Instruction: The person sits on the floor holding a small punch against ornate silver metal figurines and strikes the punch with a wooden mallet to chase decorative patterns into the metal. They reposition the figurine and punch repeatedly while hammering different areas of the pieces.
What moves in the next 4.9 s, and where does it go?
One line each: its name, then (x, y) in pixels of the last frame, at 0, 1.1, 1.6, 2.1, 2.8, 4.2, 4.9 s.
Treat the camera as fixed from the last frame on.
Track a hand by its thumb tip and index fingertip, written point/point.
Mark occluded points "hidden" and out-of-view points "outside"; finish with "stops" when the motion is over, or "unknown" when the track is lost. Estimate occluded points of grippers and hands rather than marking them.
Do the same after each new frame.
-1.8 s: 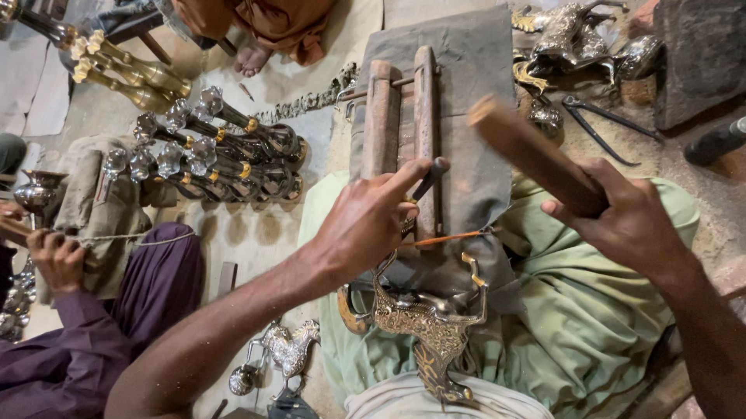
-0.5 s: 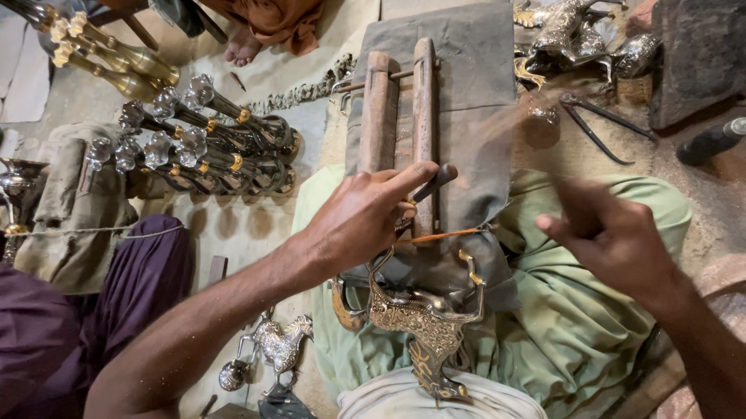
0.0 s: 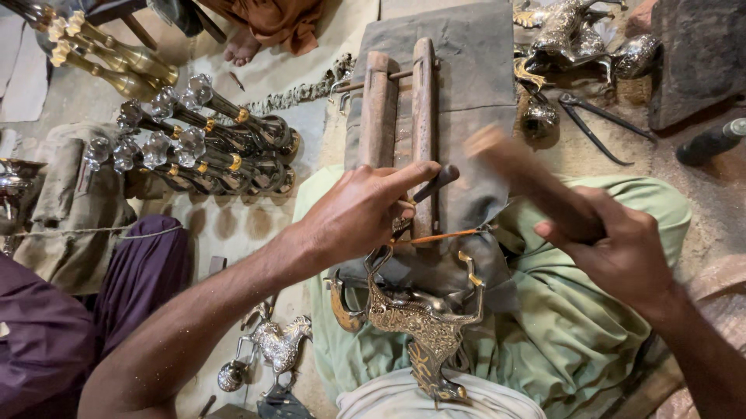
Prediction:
wooden stick mallet: (539, 186) (525, 172) (548, 162) (588, 135) (534, 185) (557, 189) (552, 329)
small dark metal punch: (430, 187) (438, 166) (436, 170) (443, 175) (446, 179) (386, 133) (362, 300)
ornate silver horse figurine on a ball: (420, 320) (420, 320) (420, 320) (420, 320) (420, 320) (420, 320) (440, 314)
left hand: (400, 208)/(440, 165) (420, 196)/(440, 154) (414, 201)/(438, 153) (411, 206)/(443, 161) (414, 212)/(448, 163) (390, 157)/(409, 106) (363, 333)/(369, 292)
right hand: (540, 238)/(562, 204) (548, 227)/(548, 178) (555, 217)/(567, 171) (554, 207)/(568, 173) (564, 217)/(569, 186) (552, 249)/(571, 218) (482, 388)/(493, 390)

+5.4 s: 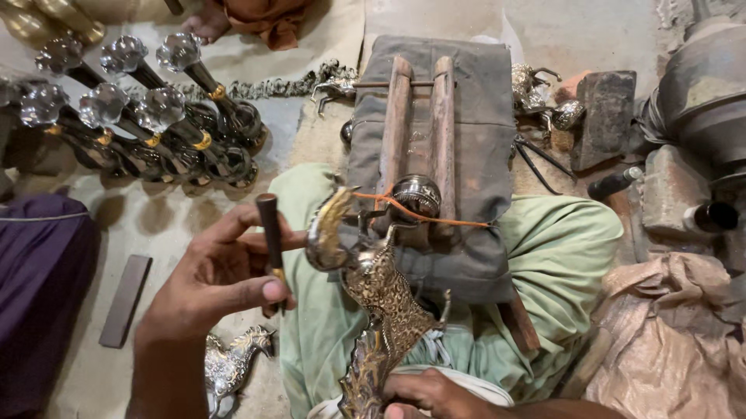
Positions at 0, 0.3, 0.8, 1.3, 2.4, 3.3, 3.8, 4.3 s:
wooden stick mallet: (520, 322) (520, 322) (520, 322) (507, 299) (571, 248) (541, 273) (527, 222) (522, 172)
small dark metal punch: (273, 247) (314, 296) (383, 409) (375, 238) (450, 240) (457, 237) (436, 226) (414, 235)
ornate silver horse figurine on a ball: (385, 293) (395, 299) (406, 353) (402, 338) stops
left hand: (272, 294)/(280, 230) (312, 343)/(330, 285) outside/(384, 381) (382, 276)/(387, 225) (406, 251)/(463, 220) (424, 248)/(473, 223) (399, 254)/(447, 203) (379, 262)/(411, 214)
right hand: (394, 412)/(383, 405) outside outside (494, 322)/(504, 290) (518, 304)/(536, 275) (504, 311)/(521, 293) (541, 270)/(549, 230) (554, 219)/(551, 167)

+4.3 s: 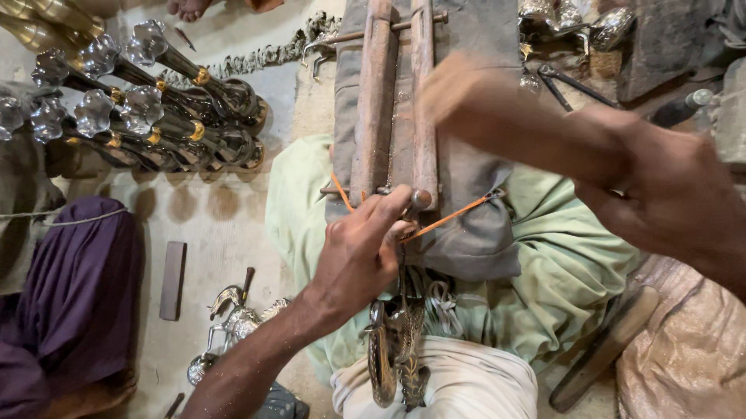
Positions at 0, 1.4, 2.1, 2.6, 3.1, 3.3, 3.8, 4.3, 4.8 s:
wooden stick mallet: (530, 126) (545, 125) (568, 181) (703, 132) (553, 152) (515, 137) (496, 150) (554, 152) (599, 166)
small dark metal punch: (416, 206) (419, 192) (469, 194) (479, 195) (440, 191) (428, 197) (419, 208) (444, 190) (481, 182)
left hand: (383, 236)/(408, 186) (390, 220)/(410, 170) (430, 214)/(480, 169) (441, 214)/(494, 175) (415, 209)/(446, 160) (408, 211)/(416, 161) (422, 213)/(409, 186) (421, 207)/(446, 158) (449, 209)/(493, 164)
right hand: (582, 173)/(574, 112) (592, 171)/(594, 127) (628, 201)/(641, 179) (629, 196)/(666, 179) (640, 150)/(657, 113) (637, 135)/(631, 79) (634, 127)/(608, 72) (662, 144)/(664, 101) (665, 184)/(677, 159)

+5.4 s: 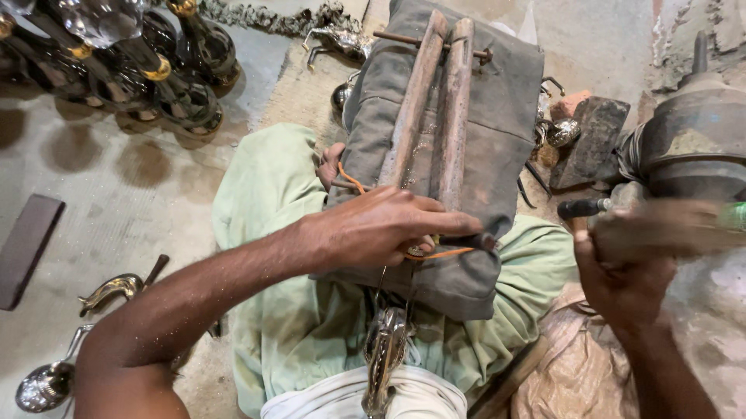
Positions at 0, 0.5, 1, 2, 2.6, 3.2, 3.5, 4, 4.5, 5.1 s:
wooden stick mallet: (664, 230) (531, 177) (476, 175) (577, 229) (687, 202) (470, 156) (408, 139) (405, 137) (407, 137) (428, 176)
small dark metal punch: (469, 242) (415, 217) (385, 226) (450, 231) (447, 231) (387, 212) (365, 216) (370, 219) (360, 223) (353, 224)
left hand: (419, 245)/(478, 224) (385, 232)/(415, 195) (400, 237)/(386, 209) (411, 241)/(458, 211) (405, 244)/(459, 211) (390, 230)/(386, 188) (385, 237)/(364, 199) (387, 237)/(371, 202) (380, 240)/(363, 210) (373, 242)/(355, 209)
right hand: (590, 235)/(606, 224) (593, 209)/(595, 151) (581, 184)/(564, 134) (602, 229)/(617, 204) (602, 209)/(623, 185) (565, 171)/(558, 124) (544, 147)/(522, 121) (520, 157)/(500, 110) (530, 162)/(521, 124) (525, 159)/(517, 132)

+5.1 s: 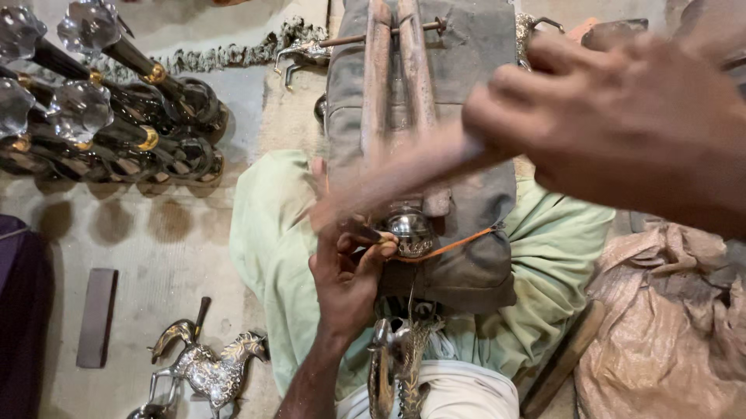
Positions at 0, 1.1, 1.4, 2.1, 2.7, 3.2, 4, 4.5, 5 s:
wooden stick mallet: (420, 170) (446, 220) (439, 202) (448, 190) (453, 171) (454, 188) (475, 230) (488, 200) (484, 191)
small dark metal punch: (364, 232) hidden hidden (367, 242) (368, 234) (371, 238) hidden hidden (381, 232)
left hand: (388, 244)/(362, 217) (371, 251)/(373, 236) (383, 245)/(371, 223) (386, 247)/(368, 229) (384, 246)/(365, 221) (386, 247)/(366, 220) (367, 261)/(371, 228) (380, 249)/(375, 219) (384, 245)/(378, 223)
right hand: (518, 127)/(501, 99) (550, 192)/(538, 164) (543, 172)/(527, 140) (555, 153)/(554, 139) (557, 153)/(552, 135) (556, 174)/(553, 152) (580, 229)/(578, 190) (577, 200)/(571, 177) (572, 200)/(572, 182)

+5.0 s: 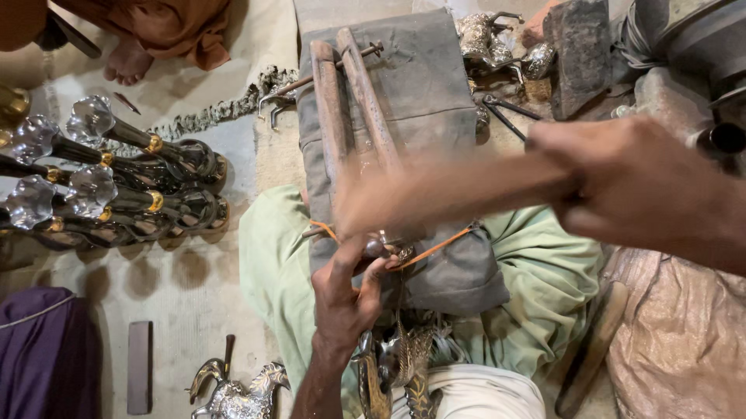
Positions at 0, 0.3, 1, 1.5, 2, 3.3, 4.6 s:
wooden stick mallet: (464, 192) (466, 198) (485, 204) (552, 132) (526, 101) (529, 256) (529, 256)
small dark metal punch: (377, 248) (379, 248) (371, 242) (385, 246) (390, 240) (350, 246) (364, 229)
ornate silver horse figurine on a ball: (402, 354) (402, 354) (402, 354) (402, 354) (402, 354) (402, 354) (439, 341)
left hand: (384, 260)/(371, 240) (382, 260)/(373, 237) (386, 256)/(371, 224) (384, 255)/(379, 234) (387, 251)/(385, 226) (355, 266)/(344, 225) (368, 256)/(359, 219)
right hand: (560, 184)/(556, 166) (561, 190)/(549, 159) (560, 198)/(548, 160) (526, 169)/(537, 154) (547, 158)/(552, 122) (452, 357)/(452, 317) (493, 373)/(501, 329)

